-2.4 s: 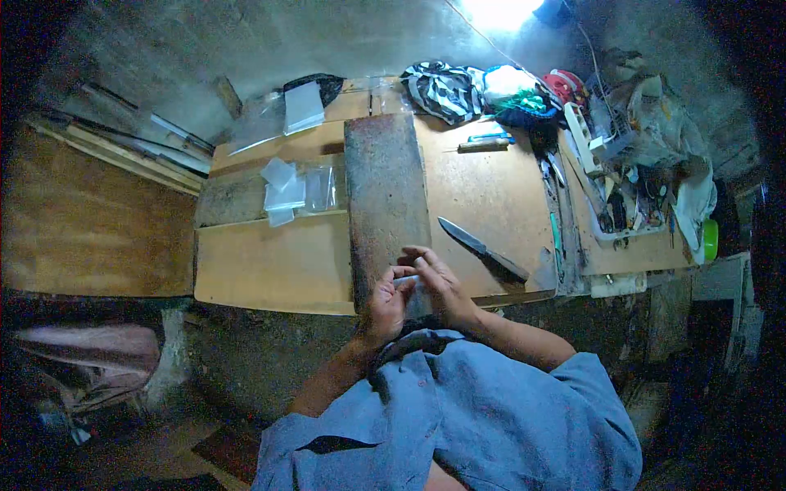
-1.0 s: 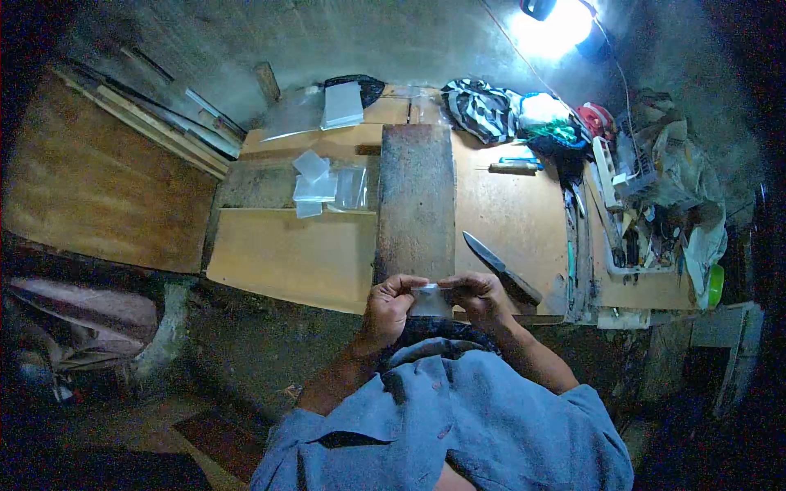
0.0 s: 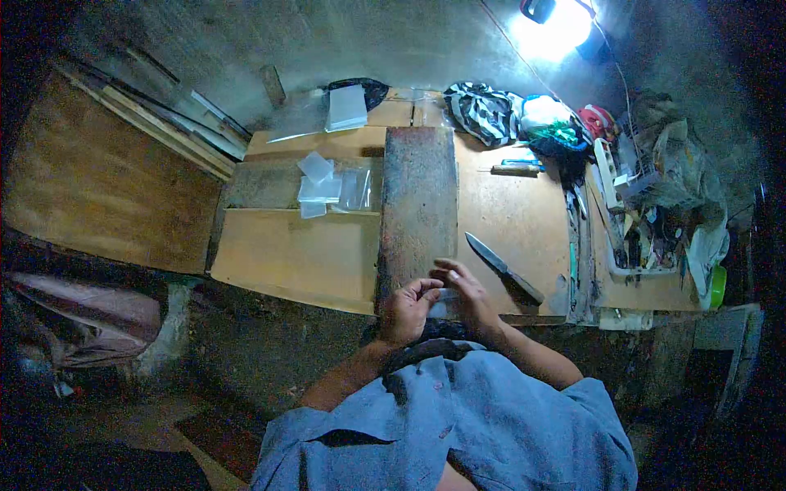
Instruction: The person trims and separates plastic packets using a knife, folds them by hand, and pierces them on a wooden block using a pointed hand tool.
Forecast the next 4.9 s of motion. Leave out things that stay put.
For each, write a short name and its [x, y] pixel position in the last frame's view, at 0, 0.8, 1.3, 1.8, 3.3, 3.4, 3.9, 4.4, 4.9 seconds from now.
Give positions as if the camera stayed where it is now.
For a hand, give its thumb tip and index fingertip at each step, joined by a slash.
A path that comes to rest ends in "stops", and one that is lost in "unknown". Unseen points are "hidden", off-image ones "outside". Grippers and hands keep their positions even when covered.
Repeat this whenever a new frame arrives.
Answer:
small stack of translucent plastic packets: [442, 302] [432, 296] [435, 296] [433, 297] [441, 286] [441, 288] [435, 299] [431, 284] [428, 284]
left hand: [437, 288]/[441, 284] [425, 288]/[428, 285] [426, 289]/[427, 284] [430, 295]/[430, 279] [425, 288]/[424, 282] [429, 291]/[428, 281] [426, 289]/[428, 277] [430, 269]/[443, 262] [434, 270]/[451, 260]
right hand: [455, 272]/[441, 261] [446, 292]/[440, 282] [449, 294]/[442, 283] [445, 293]/[441, 283] [459, 281]/[461, 271] [454, 284]/[456, 271] [442, 295]/[442, 287] [442, 276]/[439, 275] [438, 279]/[435, 276]

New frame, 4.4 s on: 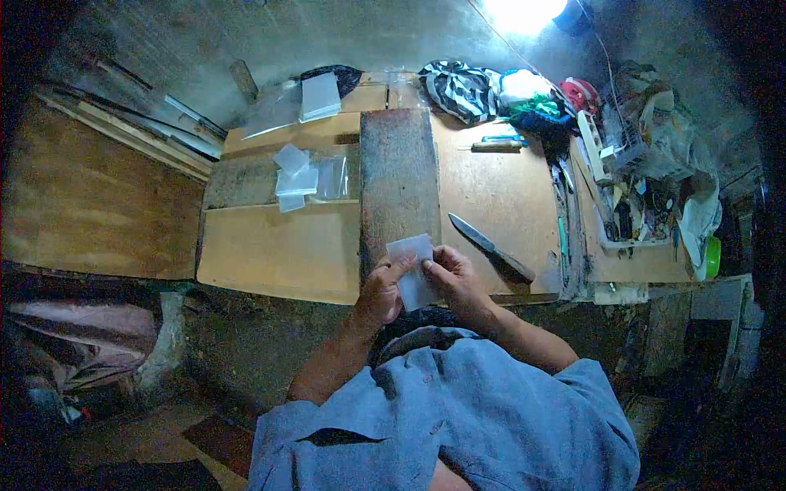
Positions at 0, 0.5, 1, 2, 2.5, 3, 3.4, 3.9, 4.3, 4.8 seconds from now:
small stack of translucent plastic packets: [414, 270] [411, 270] [408, 271] [414, 293] [403, 281] [407, 259] [406, 233] stops
left hand: [412, 254]/[425, 246] [415, 255]/[433, 243] [406, 249]/[430, 242] [416, 284]/[433, 271] [407, 274]/[421, 266] [407, 252]/[419, 249] [393, 250]/[388, 230] [421, 277]/[413, 245] [423, 280]/[415, 247] [426, 283]/[416, 238]
right hand: [425, 260]/[422, 260] [421, 264]/[418, 261] [421, 296]/[418, 289] [428, 275]/[418, 250] [409, 254]/[409, 251] [416, 239]/[418, 236] [414, 214]/[418, 207] [416, 212]/[419, 206] [414, 211]/[417, 204] [480, 166]/[483, 149]

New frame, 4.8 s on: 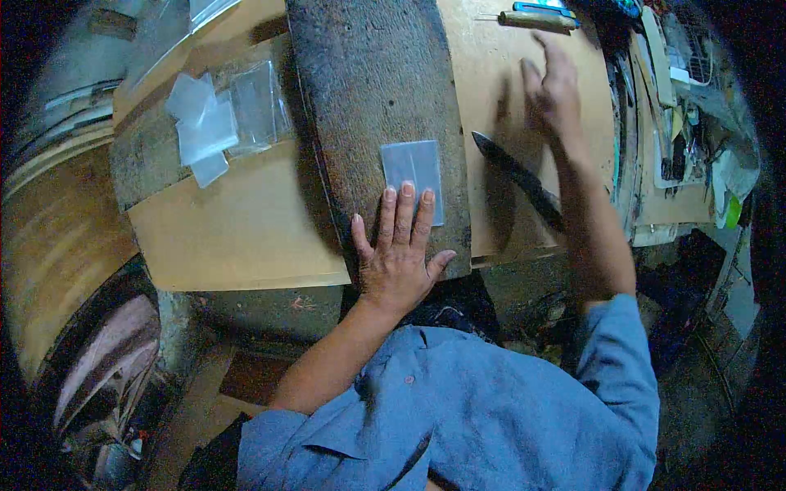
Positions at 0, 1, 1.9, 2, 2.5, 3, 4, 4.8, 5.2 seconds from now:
wooden-handled awl: [531, 21] [546, 61] [427, 206] stops
left hand: [448, 257]/[428, 196] [449, 256]/[427, 196] [431, 246]/[421, 200] stops
right hand: [528, 57]/[537, 32] [548, 80]/[556, 40] [437, 225]/[429, 179] stops

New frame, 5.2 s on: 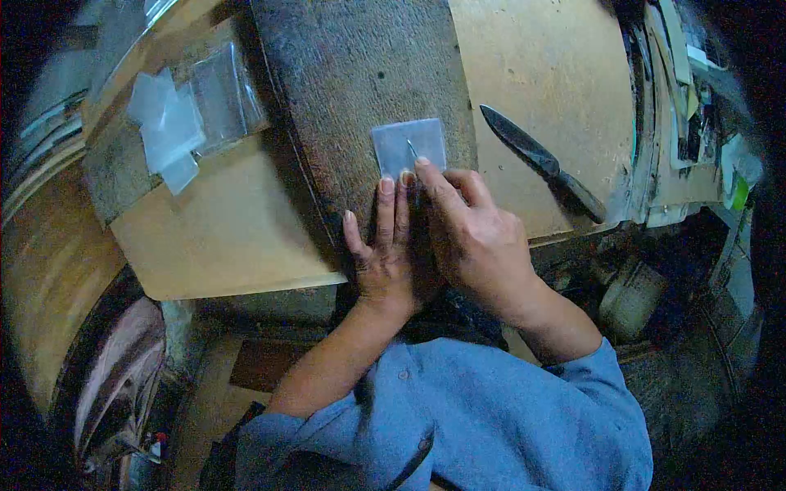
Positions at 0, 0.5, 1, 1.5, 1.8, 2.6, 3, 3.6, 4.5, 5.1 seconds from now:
small stack of translucent plastic packets: [410, 163] [411, 164] [411, 163] [412, 164] [412, 164] [414, 164] [414, 165] [412, 165] [412, 180] [401, 196]
wooden-handled awl: [431, 196] [432, 198] [431, 197] [431, 198] [431, 197] [428, 192] [424, 187] [437, 184] [493, 227] [454, 242]
left hand: [435, 237]/[421, 188] [435, 238]/[420, 188] [436, 238]/[420, 187] [438, 240]/[421, 189] [439, 238]/[421, 188] [439, 238]/[419, 187] [445, 238]/[425, 188] [458, 253]/[427, 189] [458, 262]/[430, 207] [407, 210]/[365, 156]
right hand: [442, 221]/[431, 166] [443, 222]/[430, 166] [442, 223]/[431, 164] [443, 221]/[430, 165] [441, 222]/[431, 164] [440, 223]/[430, 164] [436, 224]/[429, 164] [444, 190]/[432, 163] [440, 202]/[440, 194] [452, 251]/[435, 215]

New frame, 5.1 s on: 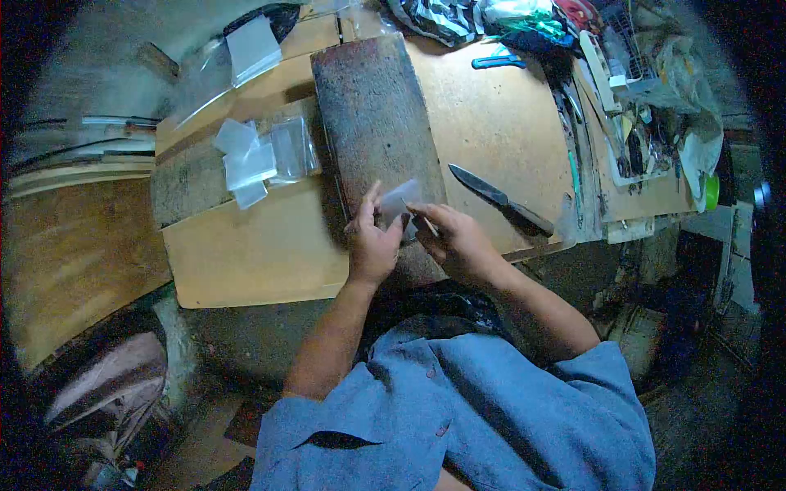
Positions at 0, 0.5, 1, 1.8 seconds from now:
small stack of translucent plastic packets: [398, 203] [409, 208] [456, 281] [491, 327]
wooden-handled awl: [427, 225] [431, 242] [493, 323] [514, 363]
left hand: [402, 217]/[379, 184] [403, 223]/[397, 213] [426, 302]/[432, 274] [460, 347]/[472, 334]
right hand: [427, 232]/[415, 208] [440, 254]/[426, 224] [484, 334]/[468, 303] [513, 369]/[500, 348]

